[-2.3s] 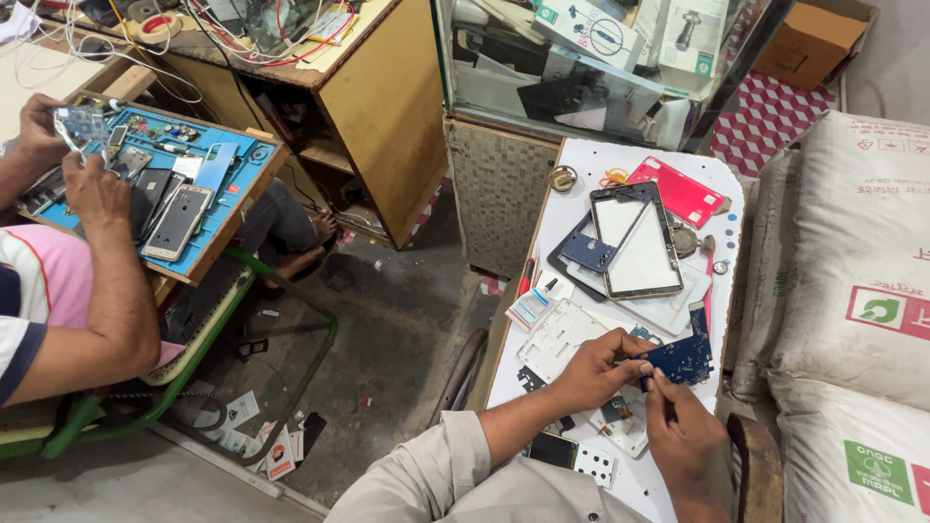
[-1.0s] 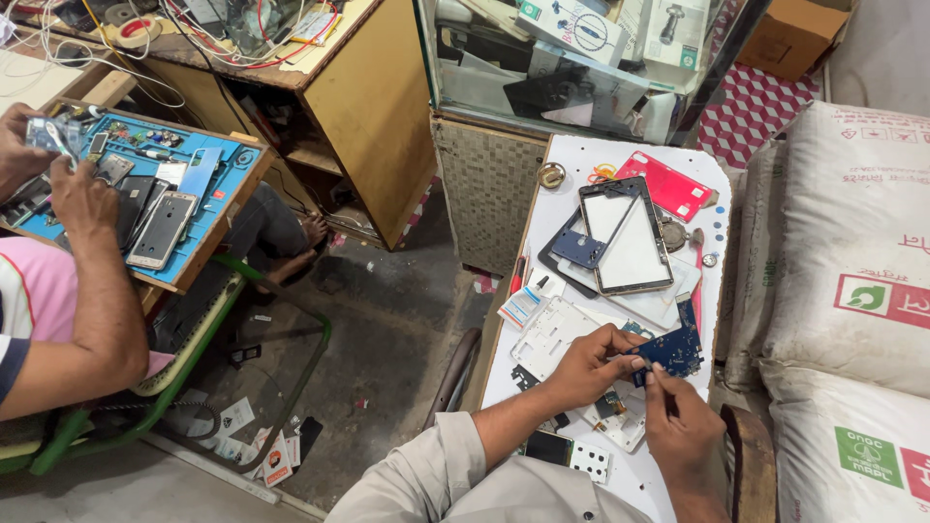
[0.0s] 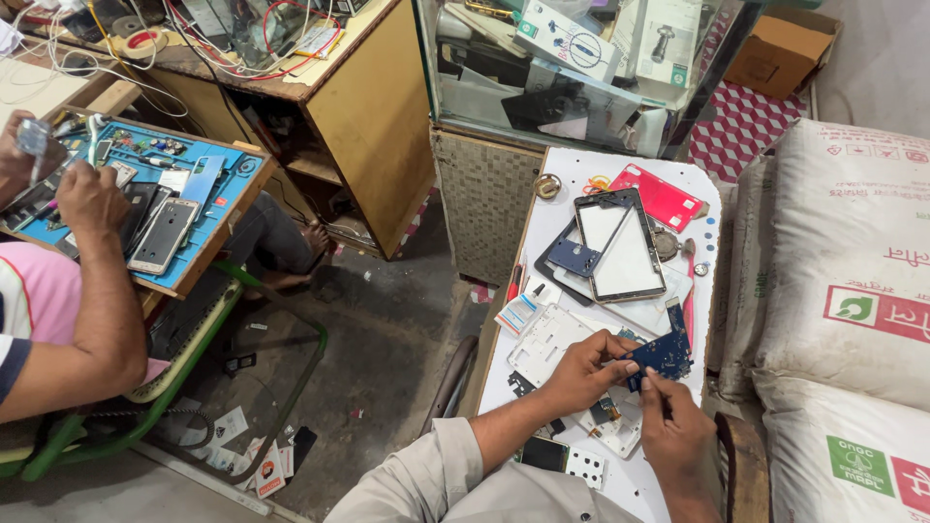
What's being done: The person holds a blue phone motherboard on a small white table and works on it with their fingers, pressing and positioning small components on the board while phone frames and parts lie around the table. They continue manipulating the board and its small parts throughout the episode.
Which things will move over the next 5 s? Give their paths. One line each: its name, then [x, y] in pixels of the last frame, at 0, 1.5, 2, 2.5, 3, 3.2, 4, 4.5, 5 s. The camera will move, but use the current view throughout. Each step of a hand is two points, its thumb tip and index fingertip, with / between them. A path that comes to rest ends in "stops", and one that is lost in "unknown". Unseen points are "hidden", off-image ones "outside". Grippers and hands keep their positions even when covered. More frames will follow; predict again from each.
thin metal tool: hidden [647, 370] [654, 368] [664, 368] [667, 368] [667, 368] [661, 369] [679, 381] [648, 374]
right hand: [645, 383]/[649, 372] [651, 379]/[656, 365] [654, 378]/[661, 358] [656, 378]/[669, 349] [660, 378]/[672, 349] [660, 378]/[670, 351] [660, 380]/[665, 356] [661, 383]/[669, 361] [649, 381]/[653, 360]

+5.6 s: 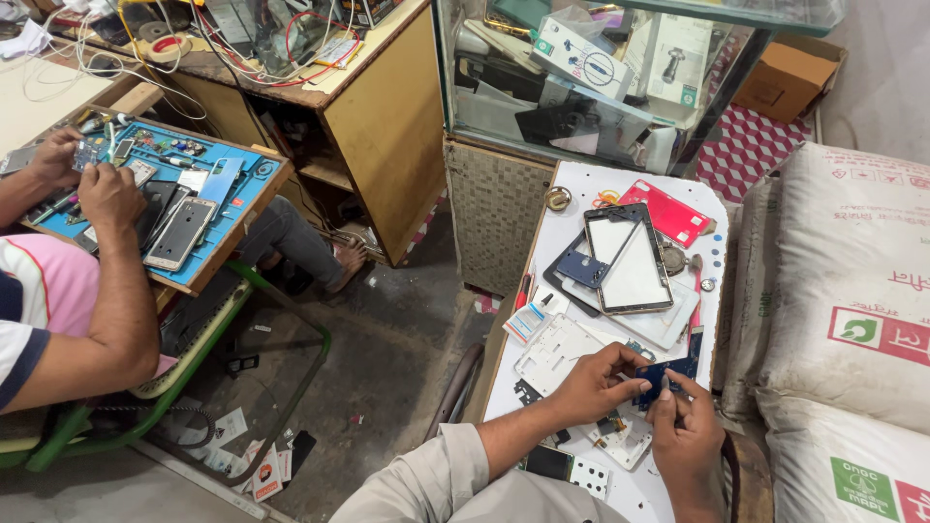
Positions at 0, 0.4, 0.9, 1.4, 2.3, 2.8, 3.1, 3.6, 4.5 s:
blue phone motherboard: [668, 378] [669, 376] [669, 375] [670, 373] [668, 365] [667, 362] [663, 354] [661, 355] [674, 353]
left hand: [645, 385]/[643, 367] [641, 377]/[639, 360] [641, 375]/[639, 357] [640, 373]/[637, 357] [636, 372]/[626, 361] [636, 371]/[629, 360] [632, 361]/[627, 352] [639, 371]/[634, 364] [641, 360]/[646, 349]
right hand: [663, 393]/[670, 375] [667, 399]/[680, 383] [665, 397]/[676, 379] [671, 398]/[682, 384] [661, 392]/[664, 375] [670, 391]/[668, 371] [676, 393]/[681, 373] [671, 393]/[672, 383] [679, 348]/[664, 352]

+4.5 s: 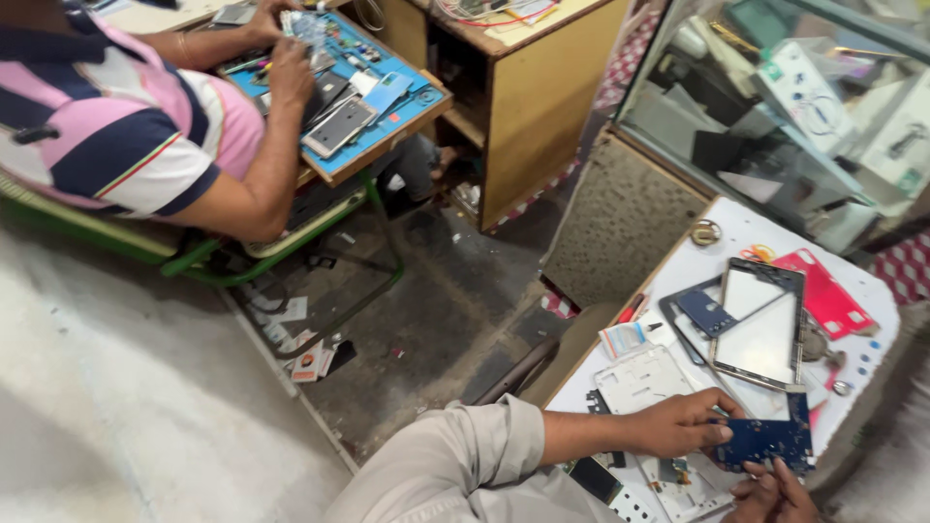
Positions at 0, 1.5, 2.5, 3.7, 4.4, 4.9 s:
left hand: [727, 432]/[736, 424] [724, 457]/[749, 435] [728, 445]/[748, 427] [723, 435]/[749, 427] [721, 435]/[745, 426] [726, 445]/[746, 431]
right hand: [769, 439]/[747, 436] [731, 470]/[744, 464] [728, 466]/[741, 463] [727, 467]/[737, 463] stops

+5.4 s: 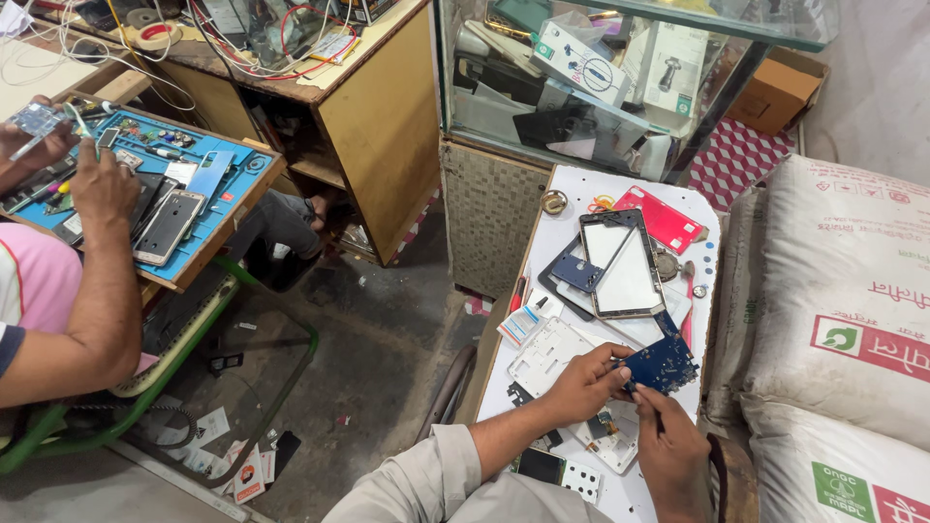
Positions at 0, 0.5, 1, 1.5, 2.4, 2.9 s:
right hand: [639, 396]/[644, 385] [636, 395]/[644, 384] [635, 397]/[644, 388] [631, 401]/[640, 395] [647, 401]/[655, 395] [676, 406]/[681, 401]

